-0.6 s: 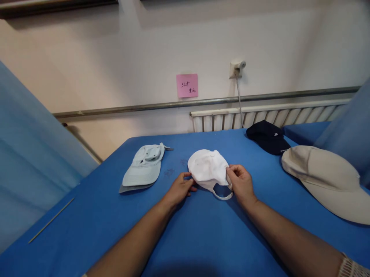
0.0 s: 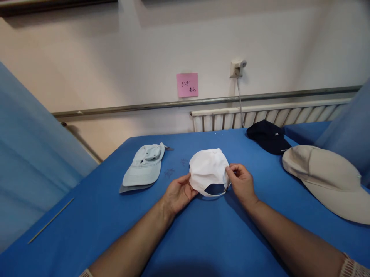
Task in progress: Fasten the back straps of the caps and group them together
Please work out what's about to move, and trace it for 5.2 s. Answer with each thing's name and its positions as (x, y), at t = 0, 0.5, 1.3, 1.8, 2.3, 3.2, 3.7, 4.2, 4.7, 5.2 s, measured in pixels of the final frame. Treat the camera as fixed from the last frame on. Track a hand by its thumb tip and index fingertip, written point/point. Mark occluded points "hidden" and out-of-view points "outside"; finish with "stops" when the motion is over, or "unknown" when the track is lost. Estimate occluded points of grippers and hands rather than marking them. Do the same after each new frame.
white CK logo cap: (209, 171) (201, 186) (201, 187) (202, 187) (202, 188) (201, 187) (198, 191) (195, 202) (197, 205) (197, 194)
left hand: (192, 175)/(199, 171) (188, 175)/(192, 170) (186, 169)/(185, 168) (187, 174)/(185, 173) (186, 173)/(184, 176) (186, 174)/(184, 178) (186, 168)/(182, 173) (179, 170)/(179, 171) (188, 187)/(191, 186) (179, 174)/(180, 172)
right hand: (227, 167)/(229, 171) (218, 190)/(218, 192) (217, 186)/(217, 182) (220, 184)/(217, 186) (216, 188)/(214, 182) (215, 184)/(213, 183) (218, 181)/(217, 183) (212, 191)/(210, 182) (214, 189)/(213, 192) (218, 180)/(219, 183)

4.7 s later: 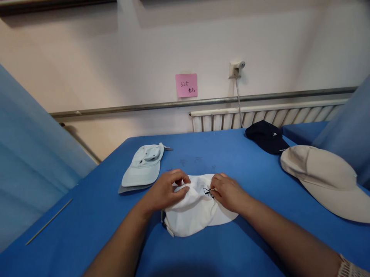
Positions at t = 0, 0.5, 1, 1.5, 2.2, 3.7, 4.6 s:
white CK logo cap: (197, 205) (197, 194) (194, 192) (194, 197) (197, 174) (232, 137) (234, 138)
left hand: (187, 188)/(190, 186) (179, 174)/(179, 172) (176, 172)/(177, 171) (174, 171)/(176, 168) (173, 166)/(170, 155) (187, 180)/(190, 176) (141, 165)/(126, 167)
right hand: (213, 189)/(213, 192) (218, 180)/(219, 183) (220, 178)/(220, 177) (219, 188)/(230, 201) (225, 171)/(228, 175) (246, 151)/(248, 149) (210, 182)/(209, 179)

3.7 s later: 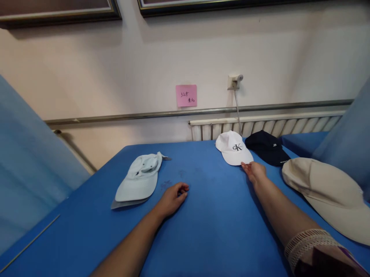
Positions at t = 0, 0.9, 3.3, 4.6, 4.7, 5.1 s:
pale blue cap: (140, 176) (144, 179) (220, 188) (199, 182) stops
left hand: (187, 194)/(190, 189) (139, 177)/(124, 179) (193, 188)/(193, 186) (182, 182)/(178, 178) (181, 182)/(176, 178) (181, 189)/(180, 177)
right hand: (248, 162)/(250, 160) (212, 196)/(211, 193) unknown

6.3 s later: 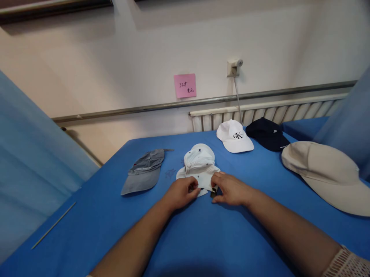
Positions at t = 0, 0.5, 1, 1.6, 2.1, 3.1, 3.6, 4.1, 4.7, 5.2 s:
right hand: (214, 202)/(213, 190) (214, 200)/(213, 192) (215, 187)/(214, 188) (218, 196)/(212, 192) (216, 194)/(212, 193) (215, 193)/(211, 192) (216, 193)/(212, 192) (211, 184)/(210, 180) (211, 188)/(207, 185) (211, 190)/(206, 188)

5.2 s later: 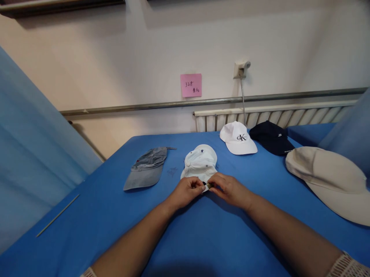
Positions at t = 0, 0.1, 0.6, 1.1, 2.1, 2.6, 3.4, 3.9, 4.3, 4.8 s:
left hand: (207, 189)/(204, 191) (207, 189)/(204, 192) (207, 190)/(205, 192) (208, 190)/(205, 194) (207, 190)/(207, 189) (207, 191)/(208, 189) (205, 182)/(203, 176) (206, 184)/(206, 180) (206, 186)/(208, 181) (207, 188)/(208, 184)
right hand: (213, 190)/(209, 187) (213, 191)/(208, 188) (214, 191)/(210, 190) (214, 192)/(210, 191) (211, 191)/(210, 189) (209, 192)/(208, 189) (212, 178)/(209, 183) (215, 174)/(218, 175) (212, 176)/(213, 181) (209, 180)/(210, 183)

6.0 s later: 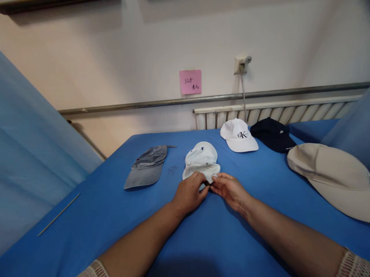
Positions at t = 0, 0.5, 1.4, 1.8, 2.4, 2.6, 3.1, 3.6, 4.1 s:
right hand: (213, 177)/(216, 177) (215, 175)/(218, 176) (218, 171)/(219, 173) (216, 171)/(214, 172) (212, 175)/(212, 177) (213, 175)/(213, 175) (215, 175)/(216, 173) (214, 174)/(216, 176) (213, 177)/(218, 169)

